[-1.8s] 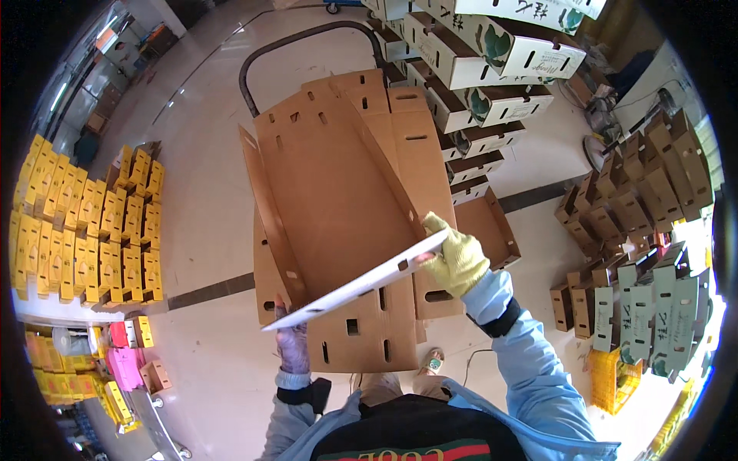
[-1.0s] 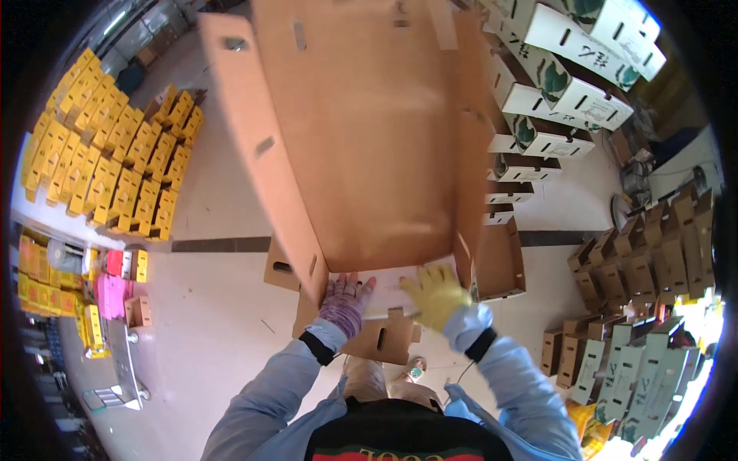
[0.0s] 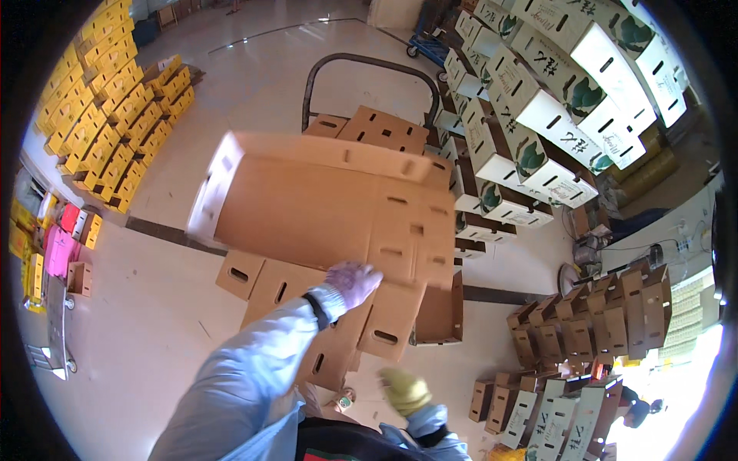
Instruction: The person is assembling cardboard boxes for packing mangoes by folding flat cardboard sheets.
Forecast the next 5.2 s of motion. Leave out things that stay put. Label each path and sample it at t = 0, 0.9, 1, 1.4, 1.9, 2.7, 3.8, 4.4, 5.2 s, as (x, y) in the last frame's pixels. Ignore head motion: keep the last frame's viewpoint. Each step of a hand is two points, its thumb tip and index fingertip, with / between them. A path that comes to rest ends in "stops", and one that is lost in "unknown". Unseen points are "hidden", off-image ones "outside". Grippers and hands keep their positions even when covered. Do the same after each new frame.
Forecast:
brown and white cardboard mango box: (317, 207) (343, 278) (353, 278) (361, 280) (367, 258) (342, 234) (335, 208) (494, 345) (436, 306)
left hand: (376, 285)/(368, 282) (300, 340)/(298, 326) (313, 341)/(311, 327) (320, 339)/(317, 323) (366, 342)/(369, 331) (324, 365)/(315, 324) (306, 332)/(324, 315) (391, 286)/(397, 254) (365, 296)/(372, 261)
right hand: (384, 385)/(380, 374) (392, 379)/(397, 358) (391, 373)/(393, 356) (407, 372)/(408, 363) (398, 396)/(416, 373) (405, 295)/(417, 285) (406, 277)/(412, 268) (477, 384)/(474, 384) (422, 334)/(417, 336)

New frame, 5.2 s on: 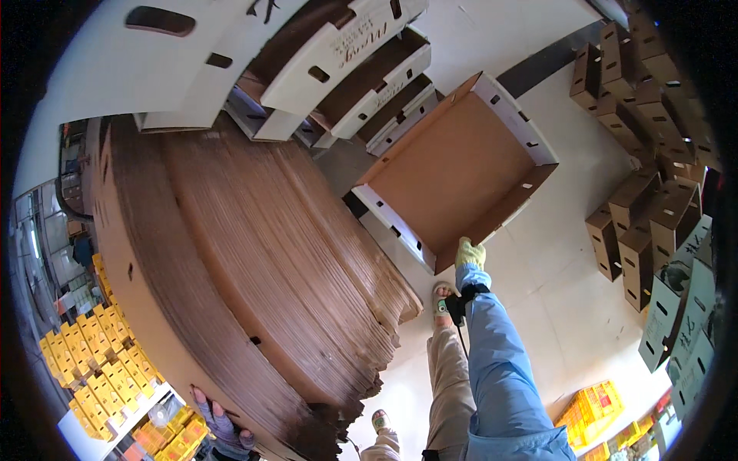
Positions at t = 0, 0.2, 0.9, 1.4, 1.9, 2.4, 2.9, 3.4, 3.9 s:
brown and white cardboard mango box: (133, 300) (133, 300) (133, 300) (133, 300) (184, 333) (180, 406) (186, 414) (183, 397) (194, 389)
left hand: (246, 434)/(211, 403) (247, 437)/(213, 403) (246, 437)/(212, 406) (256, 422)/(228, 388) (212, 381)/(209, 373) (237, 440)/(225, 428) (256, 455)/(244, 439) (259, 451)/(256, 435) (273, 448)/(275, 437)
right hand: (463, 237)/(463, 239) (470, 235)/(474, 235) (463, 234)/(480, 232) (297, 334)/(304, 294) (272, 416)/(294, 391) outside/(240, 457) outside outside outside/(380, 449)

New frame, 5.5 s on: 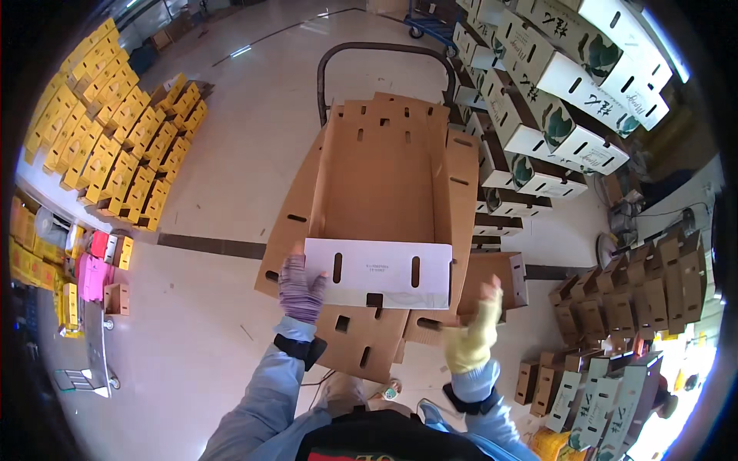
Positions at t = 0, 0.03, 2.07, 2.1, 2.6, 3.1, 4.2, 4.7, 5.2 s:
brown and white cardboard mango box: (378, 202) (374, 203) (364, 272) (367, 270) (388, 253) (392, 247) (367, 219) (370, 207) (387, 272)
left hand: (320, 270)/(294, 243) (321, 272)/(302, 245) (322, 327)/(317, 316) (326, 328)/(322, 317) (400, 344)/(407, 308) (410, 328)/(410, 316) (359, 311)/(363, 293) (348, 319)/(353, 300) (424, 391)/(446, 370)
right hand: (450, 306)/(484, 273) (433, 310)/(455, 272) (431, 367)/(435, 347) (437, 374)/(442, 353) (424, 328)/(431, 317) (456, 419)/(476, 371) (415, 301)/(399, 268) (409, 306)/(411, 276) (438, 354)/(443, 345)

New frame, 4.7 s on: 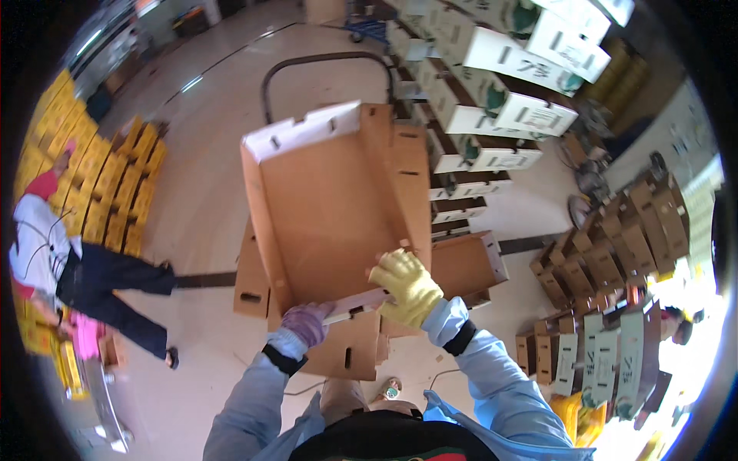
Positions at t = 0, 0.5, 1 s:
brown and white cardboard mango box: (329, 213) (355, 272) (495, 293)
left hand: (329, 325)/(330, 306) (410, 380)/(428, 356) (381, 257)/(375, 230)
right hand: (380, 301)/(377, 271) (422, 344)/(427, 334) (501, 352)/(505, 347)

